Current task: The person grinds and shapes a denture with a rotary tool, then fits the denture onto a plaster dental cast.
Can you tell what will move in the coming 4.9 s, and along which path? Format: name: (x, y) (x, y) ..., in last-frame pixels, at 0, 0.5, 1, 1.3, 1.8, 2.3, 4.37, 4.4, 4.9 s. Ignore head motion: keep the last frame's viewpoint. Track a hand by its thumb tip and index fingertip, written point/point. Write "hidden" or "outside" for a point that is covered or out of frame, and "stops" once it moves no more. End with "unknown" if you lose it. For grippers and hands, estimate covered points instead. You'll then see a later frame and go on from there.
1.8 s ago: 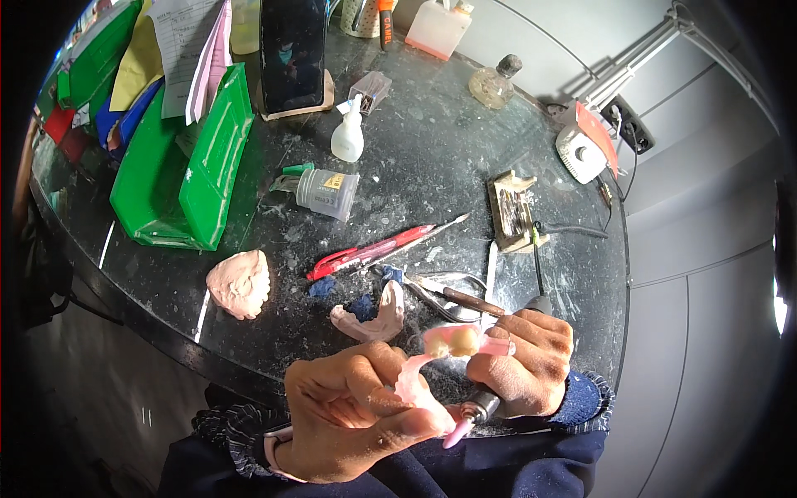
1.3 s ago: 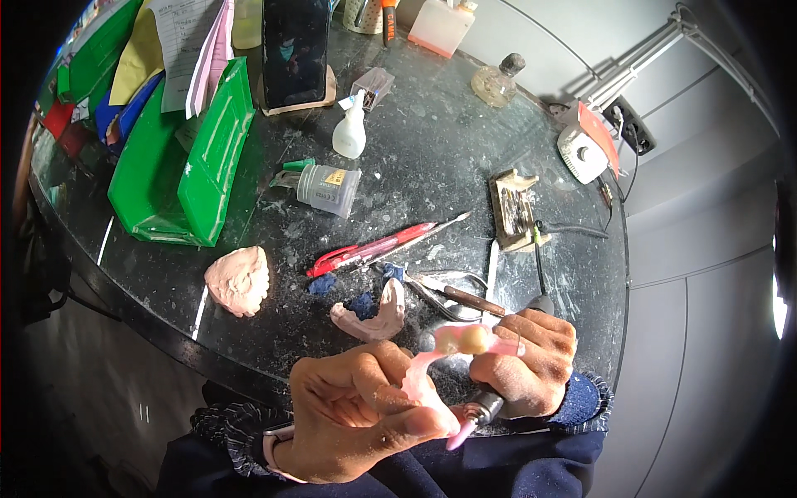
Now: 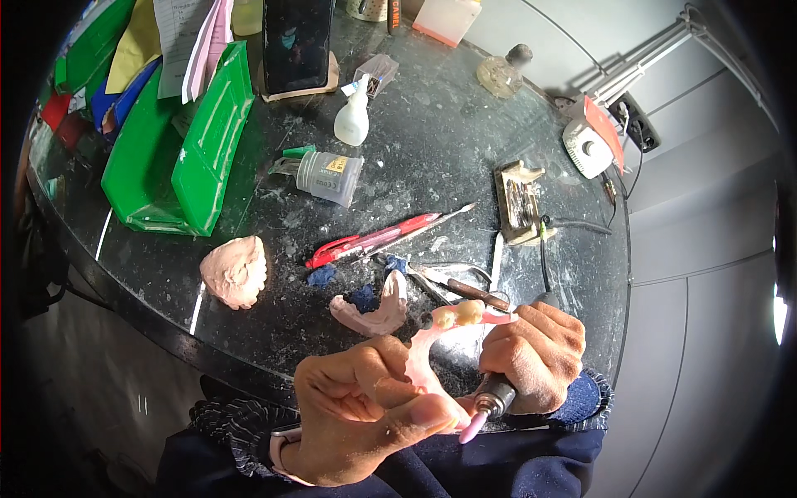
pink partial denture: (420, 349) (414, 345) (389, 349) (394, 328) (423, 345) (470, 422) (451, 392) (454, 389) (460, 390)
rotary tool handpiece with pink bit: (507, 376) (505, 372) (496, 373) (519, 372) (545, 387) (534, 361) (521, 349) (522, 348) (516, 354)
left hand: (433, 403)/(404, 412) (439, 400)/(403, 408) (431, 398)/(421, 381) (433, 382)/(388, 396) (436, 405)/(424, 381) (460, 427)/(464, 409) (443, 395)/(433, 379) (445, 392)/(435, 377) (449, 394)/(438, 383)
right hand: (468, 384)/(484, 356) (463, 381)/(486, 354) (458, 368)/(486, 347) (433, 399)/(476, 350) (458, 393)/(470, 367) (457, 443)/(501, 367) (439, 406)/(506, 342) (440, 404)/(506, 342) (437, 405)/(499, 348)

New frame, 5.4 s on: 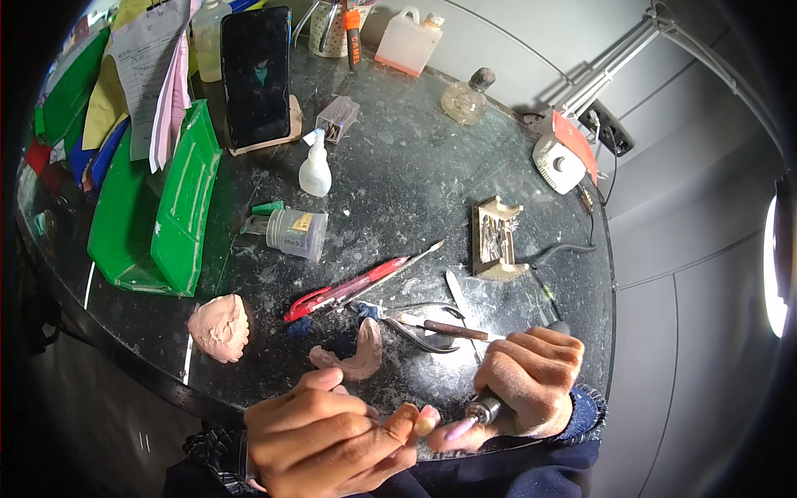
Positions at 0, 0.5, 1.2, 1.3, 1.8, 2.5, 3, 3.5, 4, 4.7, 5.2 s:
pink partial denture: (426, 420) (415, 398) (419, 402) (413, 409) (423, 420) (425, 430) (423, 421) (421, 428) (426, 428) stops
rotary tool handpiece with pink bit: (507, 388) (497, 389) (499, 390) (501, 391) (490, 393) (494, 389) (494, 390) (492, 393) (492, 392) (482, 399) (493, 396)
left hand: (396, 431)/(400, 411) (389, 412)/(395, 395) (393, 405)/(396, 394) (395, 412)/(386, 408) (413, 437)/(389, 424) (417, 438)/(406, 426) (402, 432)/(396, 421) (407, 432)/(412, 415) (414, 434)/(397, 429) (424, 450)/(403, 431) (422, 445)/(402, 431)
right hand: (421, 437)/(494, 386) (412, 406)/(497, 388) (414, 410)/(494, 386) (420, 413)/(492, 381) (413, 435)/(469, 390) (416, 440)/(477, 390) (412, 431)/(484, 385) (410, 441)/(485, 387) (414, 439)/(480, 391) (408, 443)/(472, 398) (414, 444)/(476, 396)

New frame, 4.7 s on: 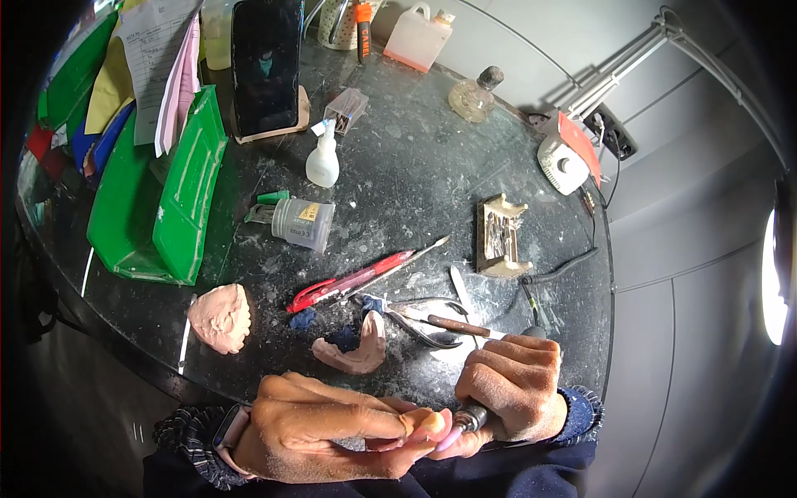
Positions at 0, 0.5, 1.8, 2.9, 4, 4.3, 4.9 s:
pink partial denture: (433, 425) (435, 428) (427, 422) (408, 434) stops
rotary tool handpiece with pink bit: (488, 395) (500, 392) (521, 404) (486, 392) (478, 385) (480, 383) (472, 387)
left hand: (431, 445)/(411, 426) (429, 441)/(410, 426) (418, 440)/(412, 418) (391, 473)/(392, 444) (377, 458)/(381, 439) (383, 454)/(386, 434) (402, 454)/(403, 435)
right hand: (414, 439)/(478, 394) (420, 440)/(482, 392) (445, 439)/(438, 399) (411, 442)/(465, 383) (406, 422)/(454, 376) (409, 412)/(463, 372) (414, 415)/(472, 379)

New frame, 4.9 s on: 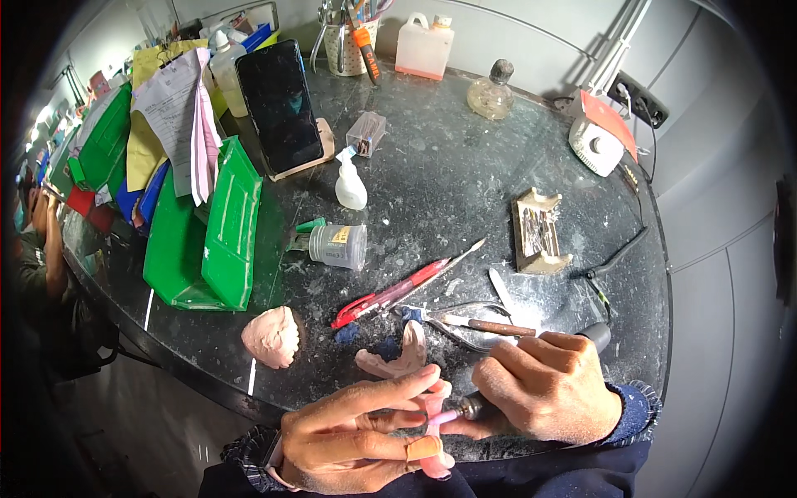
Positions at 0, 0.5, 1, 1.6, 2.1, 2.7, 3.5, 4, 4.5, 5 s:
pink partial denture: (433, 431) (428, 431) (430, 427) (431, 429) (442, 421) (440, 422) (454, 442) (450, 438) (438, 430) (426, 395)
rotary tool handpiece with pink bit: (508, 388) (523, 387) (525, 386) (512, 391) (514, 385) (515, 378) (519, 391) (522, 385) (557, 377) (541, 403)
left hand: (433, 455)/(429, 435) (418, 475)/(398, 453) (423, 469)/(402, 445) (431, 455)/(418, 445) (449, 442)/(445, 438) (454, 451)/(451, 432) (451, 454)/(451, 446) (445, 460)/(452, 438) (427, 468)/(438, 395) (430, 421)/(423, 360)
right hand: (452, 417)/(506, 380) (441, 403)/(521, 375) (446, 402)/(520, 374) (450, 405)/(517, 377) (456, 399)/(511, 369) (456, 398)/(509, 361) (446, 413)/(508, 390) (448, 420)/(499, 382) (498, 409)/(466, 351) (484, 427)/(481, 404)

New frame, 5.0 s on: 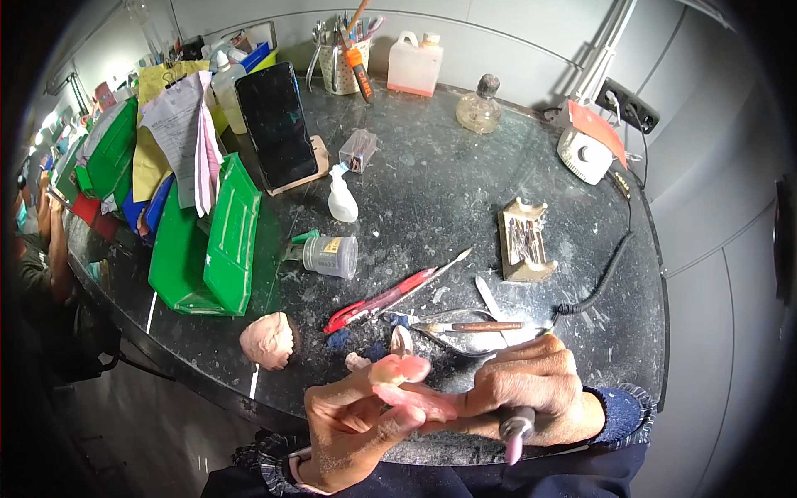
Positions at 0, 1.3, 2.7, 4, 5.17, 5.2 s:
pink partial denture: (408, 393) (400, 391) (413, 401) (421, 390) (388, 450) (384, 449)
rotary tool handpiece with pink bit: (523, 403) (495, 385) (500, 383) (530, 379) (516, 409) (516, 408)
left hand: (412, 419)/(404, 359) (409, 423)/(416, 376) (414, 428)/(431, 382) (417, 415)/(416, 370) (414, 441)/(404, 403) (408, 448)/(397, 407)
right hand: (467, 427)/(462, 403) (457, 394)/(478, 381) (426, 415)/(488, 381) (457, 386)/(460, 357) (435, 438)/(436, 399) (433, 447)/(442, 396)

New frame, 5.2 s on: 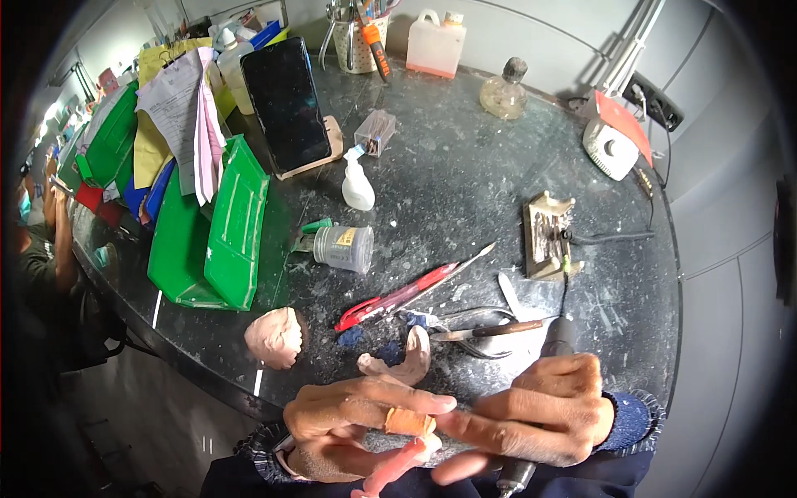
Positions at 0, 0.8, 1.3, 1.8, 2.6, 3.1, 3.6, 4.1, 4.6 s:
pink partial denture: (396, 464) (380, 404) (388, 393) (381, 398) (389, 421) (390, 427) (380, 420) (376, 420) (383, 419)
rotary tool handpiece with pink bit: (536, 421) (737, 162) (618, 150) (583, 287) (522, 368) (526, 364) (536, 364) (561, 338) (587, 266)
left hand: (422, 463)/(412, 420) (407, 420)/(424, 380) (416, 413)/(435, 364) (399, 424)/(432, 394) (416, 443)/(435, 395) (417, 448)/(430, 397) (406, 454)/(430, 391) (396, 437)/(426, 393) (396, 440)/(427, 385)
right hand: (447, 458)/(460, 409) (722, 140)/(731, 120) (608, 145)/(612, 130) (533, 312)/(568, 276) (448, 409)/(506, 357) (459, 410)/(519, 358) (452, 416)/(524, 363) (481, 424)/(539, 325) (561, 307)/(568, 223)

